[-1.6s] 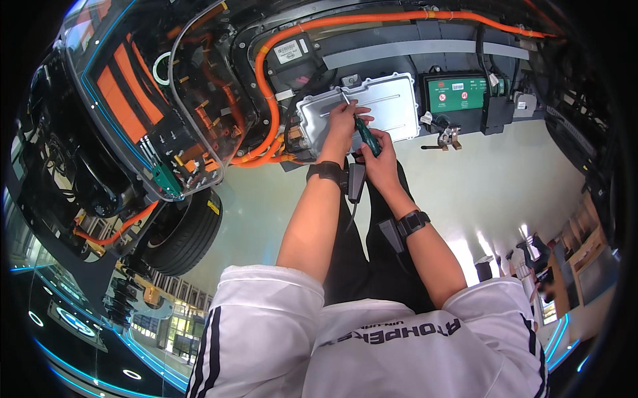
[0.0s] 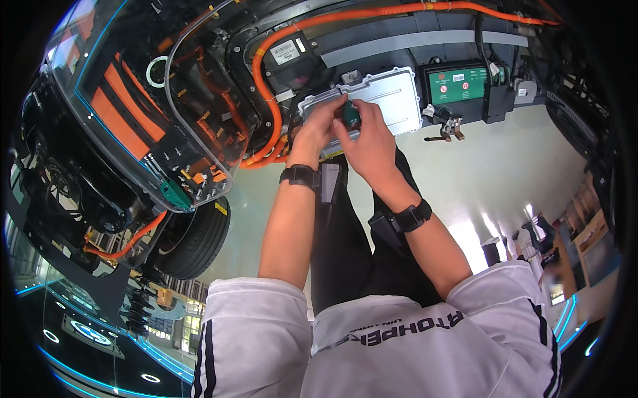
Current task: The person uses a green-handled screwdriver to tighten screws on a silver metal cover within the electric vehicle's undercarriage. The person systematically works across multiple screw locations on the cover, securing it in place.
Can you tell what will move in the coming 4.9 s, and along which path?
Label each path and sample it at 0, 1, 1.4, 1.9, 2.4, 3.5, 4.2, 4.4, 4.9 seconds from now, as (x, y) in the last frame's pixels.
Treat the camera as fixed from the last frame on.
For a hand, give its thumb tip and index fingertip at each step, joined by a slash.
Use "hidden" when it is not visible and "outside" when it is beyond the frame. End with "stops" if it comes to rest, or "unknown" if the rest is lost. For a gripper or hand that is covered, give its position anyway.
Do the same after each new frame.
green-handled screwdriver: (351, 113) (357, 111) (358, 113) (356, 112) (353, 111) (357, 110) (335, 107) (344, 105) (351, 110)
left hand: (345, 95)/(350, 103) (348, 96)/(355, 107) (351, 94)/(360, 107) (349, 92)/(356, 105) (350, 92)/(355, 104) (344, 93)/(357, 100) (331, 93)/(348, 100) (334, 97)/(347, 99) (344, 92)/(351, 104)

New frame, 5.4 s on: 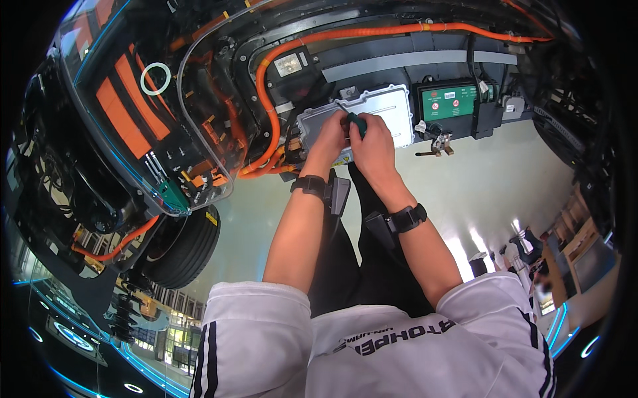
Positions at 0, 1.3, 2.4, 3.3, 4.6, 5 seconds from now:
green-handled screwdriver: (355, 121) (355, 131) hidden (356, 127) (402, 164) (379, 188)
small metal screw: hidden hidden hidden hidden (182, 172) (160, 173)
left hand: (346, 106)/(355, 116) (345, 114)/(350, 126) (340, 114)/(354, 122) (332, 100)/(326, 110) (188, 171)/(183, 173) (171, 174)/(163, 173)
right hand: (354, 128)/(360, 115) (349, 135)/(363, 125) (349, 137)/(353, 119) (358, 140)/(359, 124) (403, 170)/(403, 160) (380, 192)/(384, 180)

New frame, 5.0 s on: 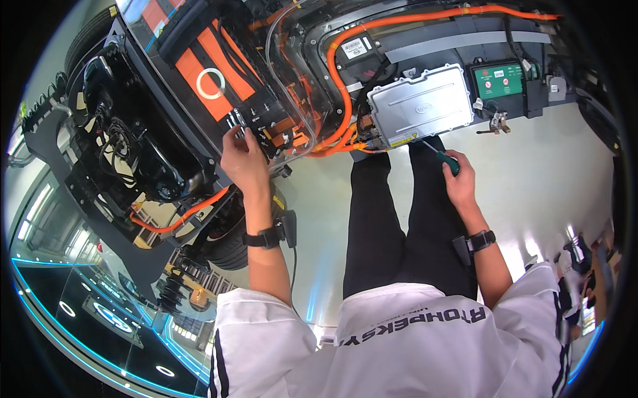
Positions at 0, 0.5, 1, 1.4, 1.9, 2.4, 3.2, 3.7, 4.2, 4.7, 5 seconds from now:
green-handled screwdriver: (446, 159) (404, 139) (404, 125) (401, 127) (397, 130) (394, 116) (394, 114) (392, 116) (385, 121) (392, 116) (393, 112)
left hand: (253, 130)/(245, 130) (384, 124)/(392, 124) (395, 115)/(392, 108) (395, 116)/(392, 109) (390, 118)/(388, 112) (389, 102)/(389, 111) (383, 99)/(394, 107) (383, 106)/(394, 110) (385, 103)/(393, 114) (388, 102)/(392, 112) (388, 100)/(393, 109)
right hand: (447, 163)/(450, 151) (406, 146)/(410, 135) (407, 138)/(409, 120) (406, 141)/(406, 121) (396, 141)/(397, 127) (390, 120)/(399, 107) (391, 115)/(398, 104) (390, 117)/(398, 113) (388, 119)/(398, 114) (395, 119)/(401, 118) (394, 119)/(404, 108)

